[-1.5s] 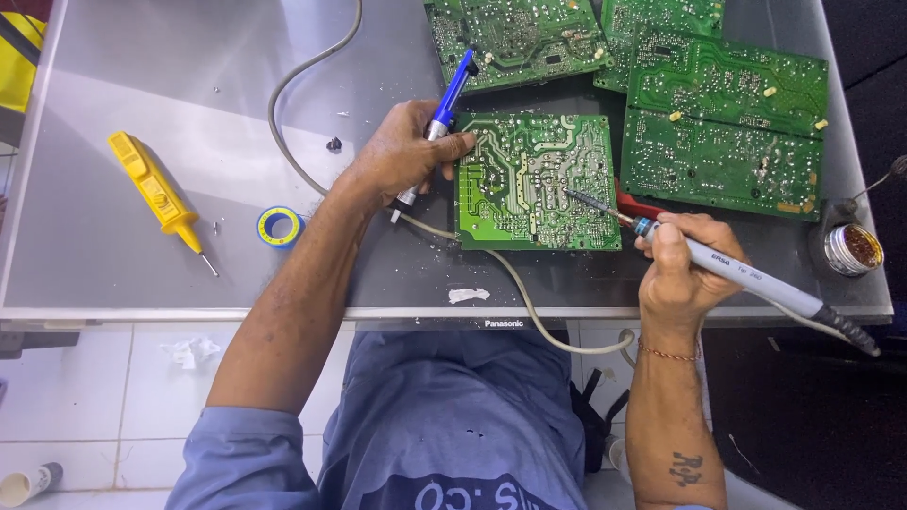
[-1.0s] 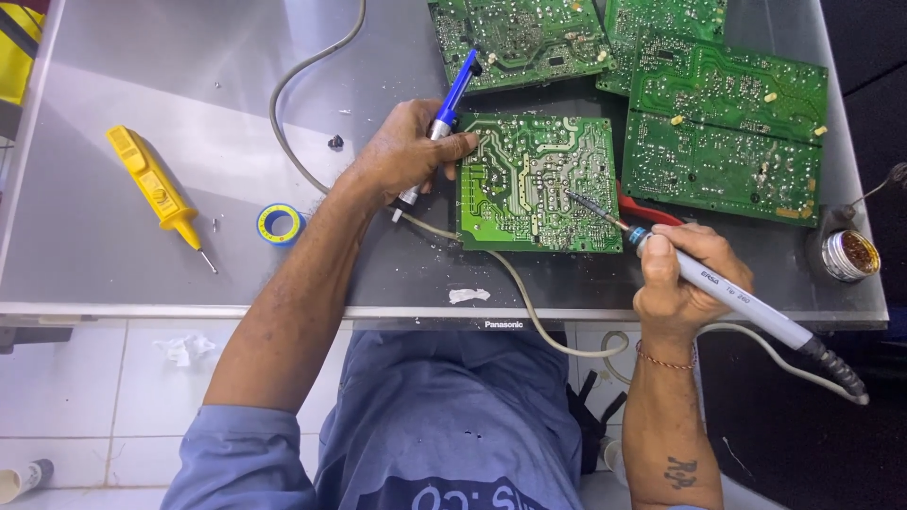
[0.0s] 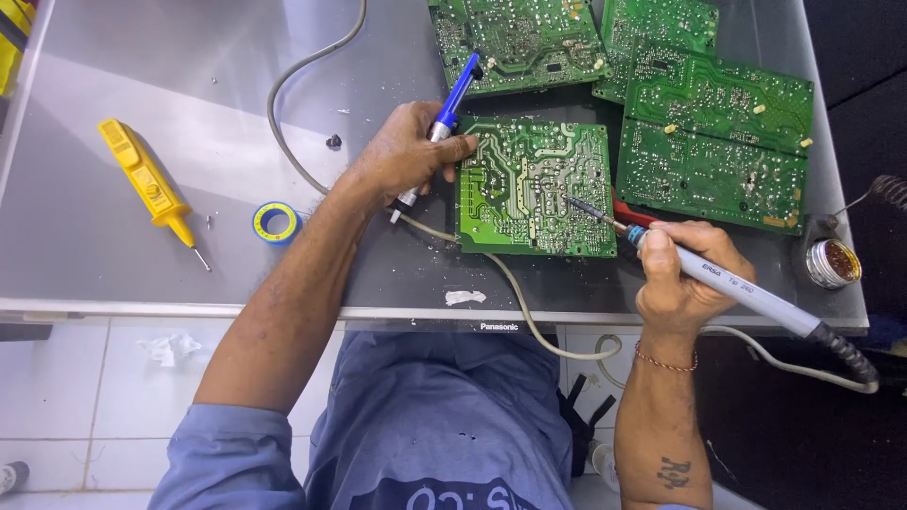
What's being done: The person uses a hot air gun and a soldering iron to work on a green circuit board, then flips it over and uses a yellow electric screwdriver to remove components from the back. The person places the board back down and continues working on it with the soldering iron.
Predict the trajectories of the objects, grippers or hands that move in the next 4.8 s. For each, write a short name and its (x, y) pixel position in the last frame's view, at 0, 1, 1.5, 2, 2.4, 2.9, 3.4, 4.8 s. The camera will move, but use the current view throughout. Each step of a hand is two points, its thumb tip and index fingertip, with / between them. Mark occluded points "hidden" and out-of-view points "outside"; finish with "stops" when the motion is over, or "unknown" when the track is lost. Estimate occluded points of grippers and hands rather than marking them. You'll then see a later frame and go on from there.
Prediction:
grey soldering iron: (723, 279) (730, 268) (733, 267) (731, 266) (732, 252) (725, 245) (724, 246) (888, 393)
right hand: (657, 229)/(658, 230) (667, 227)/(664, 230) (668, 228)/(668, 228) (671, 227)/(669, 227) (683, 218)/(679, 221) (676, 211)/(673, 216) (670, 209)/(668, 210) (879, 353)/(867, 342)

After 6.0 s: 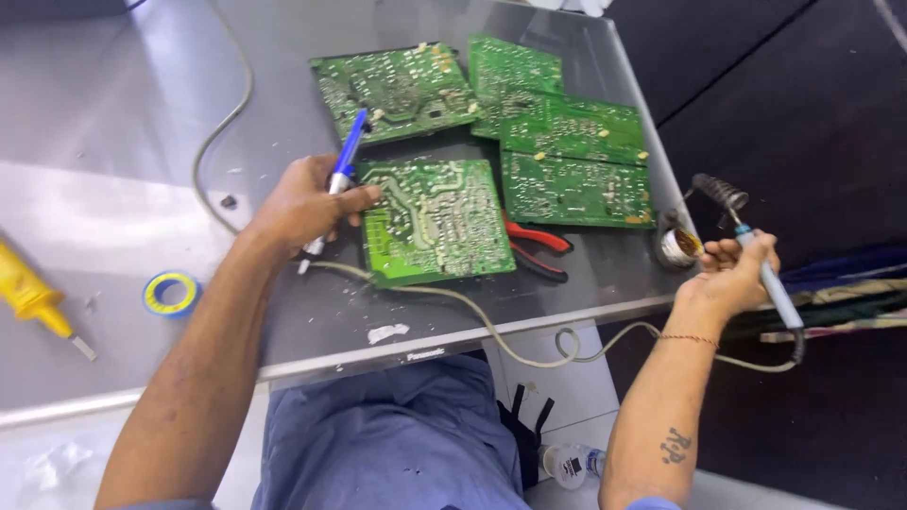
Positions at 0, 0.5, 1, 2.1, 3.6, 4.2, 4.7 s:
grey soldering iron: (762, 266) (745, 275) (721, 273) stops
blue and silver desoldering pump: (337, 184) (337, 183) (338, 182) (209, 160) (189, 191) stops
yellow tester screwdriver: (20, 286) (20, 286) (20, 286) (20, 286) outside (393, 459) (590, 318)
left hand: (379, 192)/(362, 192) (376, 192)/(364, 183) (380, 190)/(359, 193) (230, 171)/(209, 169) outside (434, 425)/(444, 307) (451, 300)/(449, 235)
right hand: (770, 237)/(755, 235) (755, 247)/(731, 253) (702, 276)/(699, 265) (481, 325)/(489, 308) (472, 344)/(474, 330) (440, 409)/(426, 389) (567, 335)/(580, 325)

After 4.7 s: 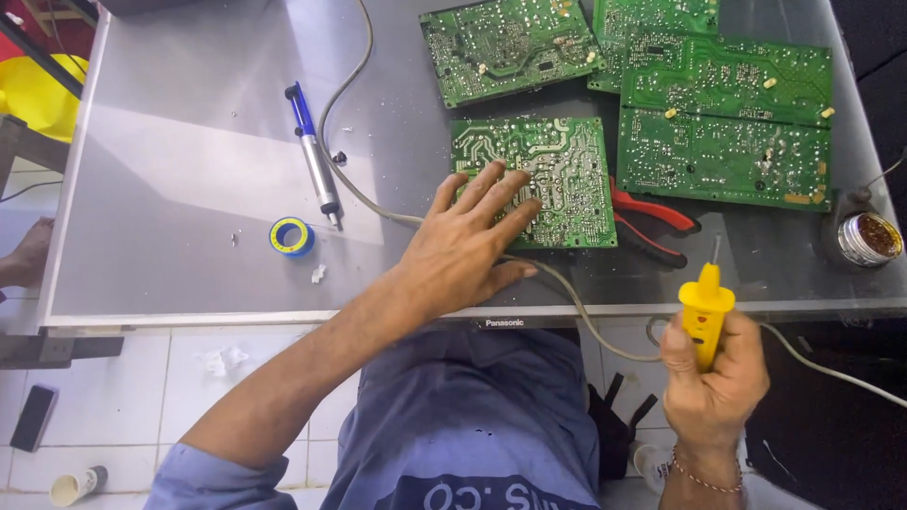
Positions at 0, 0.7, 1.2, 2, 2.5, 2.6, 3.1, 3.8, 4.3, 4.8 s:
yellow tester screwdriver: (704, 315) (628, 264) (599, 255) (645, 140) (656, 194) (633, 195) (644, 180) (634, 131) (615, 116) (609, 121)
green circuit board with brown component side and heatsink: (534, 183) (534, 182) (531, 186) (532, 150) (545, 116) (543, 115) (532, 118) (524, 119) (530, 119) (534, 119)
left hand: (535, 272)/(539, 202) (510, 257)/(543, 206) (490, 263)/(540, 213) (482, 147)/(530, 143) (485, 96)/(480, 84) (489, 90)/(478, 87) (484, 85)/(471, 87) (490, 89)/(472, 61) (498, 89)/(477, 65) (503, 106)/(532, 101)
right hand: (669, 330)/(690, 320) (610, 267)/(628, 242) (591, 255)/(600, 235) (602, 152)/(622, 159) (646, 214)/(657, 183) (623, 214)/(643, 182) (638, 199)/(658, 158) (644, 140)/(647, 107) (618, 130)/(633, 93) (617, 131)/(635, 103)

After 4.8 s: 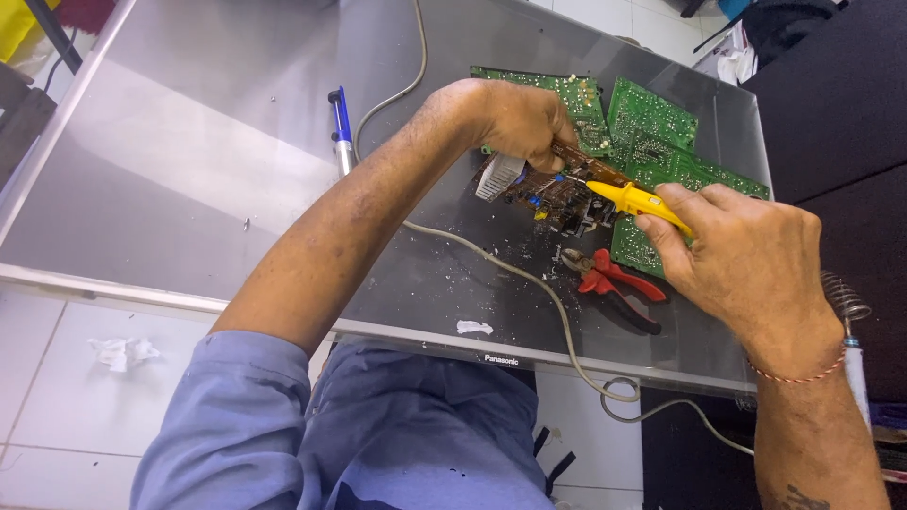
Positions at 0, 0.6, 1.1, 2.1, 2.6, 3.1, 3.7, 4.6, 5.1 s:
yellow tester screwdriver: (641, 204) (640, 207) (662, 200) (689, 215) (664, 278) (679, 269) (662, 270) (661, 263) (668, 244)
green circuit board with brown component side and heatsink: (563, 184) (565, 183) (571, 177) (577, 168) (580, 180) (581, 180) (585, 196) (580, 198) (577, 197)
left hand: (553, 168)/(573, 169) (552, 168)/(555, 177) (560, 160)/(571, 168) (559, 150)/(569, 162) (551, 168)/(538, 172) (552, 170)/(562, 186) (541, 181)/(608, 197) (536, 184)/(596, 201) (539, 185)/(599, 197)
right hand: (647, 214)/(664, 196) (642, 222)/(665, 198) (661, 213)/(683, 186) (687, 227)/(706, 197) (658, 290)/(677, 262) (671, 277)/(695, 255) (650, 277)/(678, 257) (658, 279)/(679, 254) (682, 262)/(700, 242)

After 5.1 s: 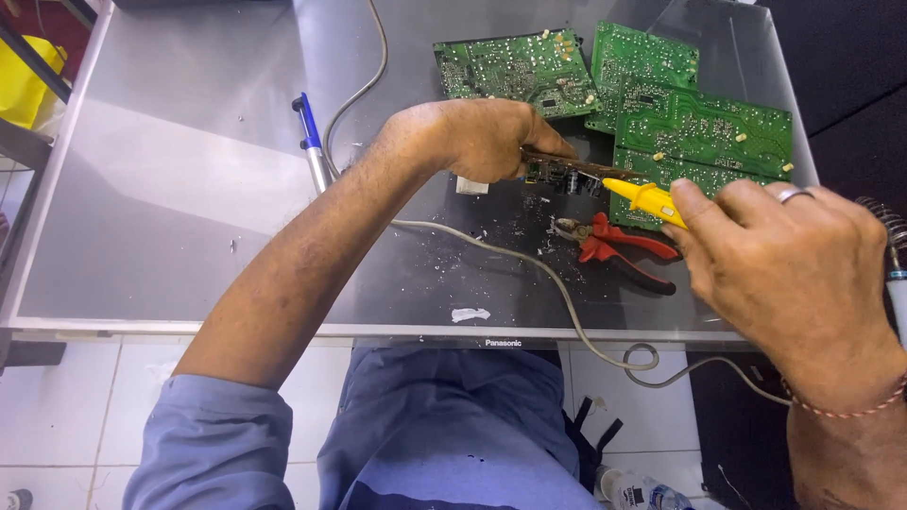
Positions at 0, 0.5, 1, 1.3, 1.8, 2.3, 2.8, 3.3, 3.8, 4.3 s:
yellow tester screwdriver: (656, 203) (663, 202) (649, 207) (646, 210) (658, 213) (658, 206) (654, 209) (649, 197) (637, 195) (631, 189)
right hand: (675, 220)/(690, 195) (670, 224)/(681, 187) (658, 228)/(681, 201) (653, 233)/(677, 202) (674, 237)/(690, 200) (683, 226)/(690, 199) (688, 222)/(688, 202) (724, 209)/(689, 193) (699, 188)/(671, 181) (697, 183)/(687, 210)

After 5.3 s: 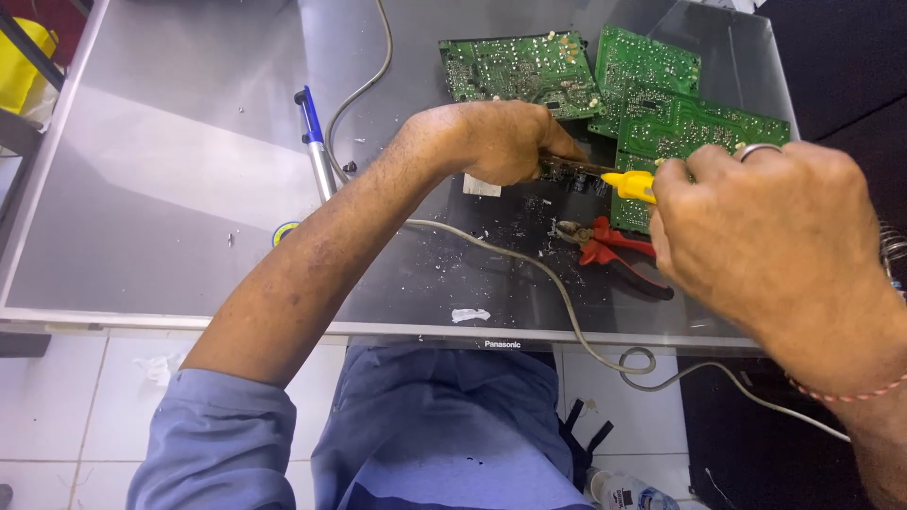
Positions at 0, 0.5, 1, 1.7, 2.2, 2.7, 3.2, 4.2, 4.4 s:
yellow tester screwdriver: (641, 186) (650, 183) (654, 182) (618, 227) (652, 223) (713, 331) (688, 311) (564, 208) (568, 205)
green circuit board with brown component side and heatsink: (556, 166) (555, 164) (555, 167) (553, 175) (549, 176) (533, 189) (542, 181) (563, 164) (564, 163)
left hand: (516, 156)/(594, 162) (519, 158)/(588, 159) (524, 162)/(592, 163) (528, 170)/(587, 165) (529, 171)/(582, 173) (489, 222)/(554, 204) (476, 200)/(565, 177) (540, 161)/(574, 157) (543, 162)/(577, 157)
right hand: (676, 190)/(707, 220) (657, 193)/(708, 192) (668, 190)/(719, 203) (657, 252)/(646, 227) (665, 254)/(677, 211) (703, 350)/(711, 312) (689, 326)/(677, 307) (565, 197)/(582, 188) (560, 187)/(580, 188)

